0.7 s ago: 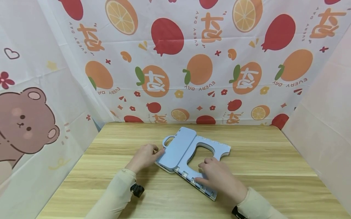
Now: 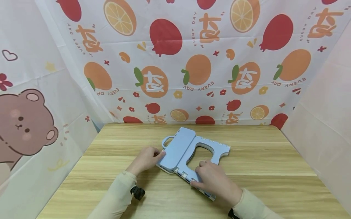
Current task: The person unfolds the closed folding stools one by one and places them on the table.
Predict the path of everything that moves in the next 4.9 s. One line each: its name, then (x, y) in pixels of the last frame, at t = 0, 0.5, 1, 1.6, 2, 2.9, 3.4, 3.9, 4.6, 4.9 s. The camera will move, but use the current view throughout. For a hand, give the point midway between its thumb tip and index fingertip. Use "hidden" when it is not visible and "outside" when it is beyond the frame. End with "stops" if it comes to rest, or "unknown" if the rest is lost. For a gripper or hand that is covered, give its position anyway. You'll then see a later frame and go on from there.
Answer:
light blue folding stool: (191, 161) (190, 161) (186, 162) (184, 159) (183, 155) (181, 147) (181, 143) (185, 141) (187, 141) (188, 141)
left hand: (154, 157) (152, 159) (149, 159) (148, 153) (146, 147) (146, 138) (150, 135) (157, 135) (170, 136) (174, 136)
right hand: (185, 181) (184, 182) (179, 183) (177, 181) (175, 177) (174, 172) (175, 170) (178, 169) (181, 169) (179, 172)

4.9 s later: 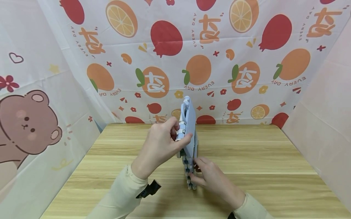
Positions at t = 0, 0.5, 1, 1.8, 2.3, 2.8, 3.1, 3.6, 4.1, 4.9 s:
light blue folding stool: (189, 139) (189, 139) (190, 140) (190, 140) (190, 141) (192, 141) (192, 142) (193, 142) (194, 143) (195, 144)
left hand: (175, 135) (181, 136) (182, 141) (178, 162) (183, 163) (183, 164) (184, 165) (184, 165) (183, 165) (180, 167)
right hand: (180, 170) (180, 172) (181, 171) (182, 171) (183, 171) (182, 171) (182, 172) (184, 173) (187, 173) (192, 174)

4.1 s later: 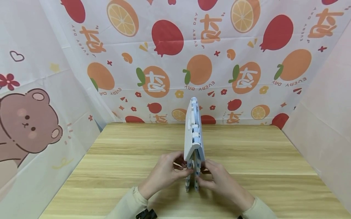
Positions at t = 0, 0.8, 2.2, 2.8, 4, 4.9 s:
left hand: (183, 165) (180, 167) (172, 168) (170, 168) (168, 168) (163, 123)
right hand: (187, 173) (192, 174) (202, 175) (205, 175) (206, 174) (214, 134)

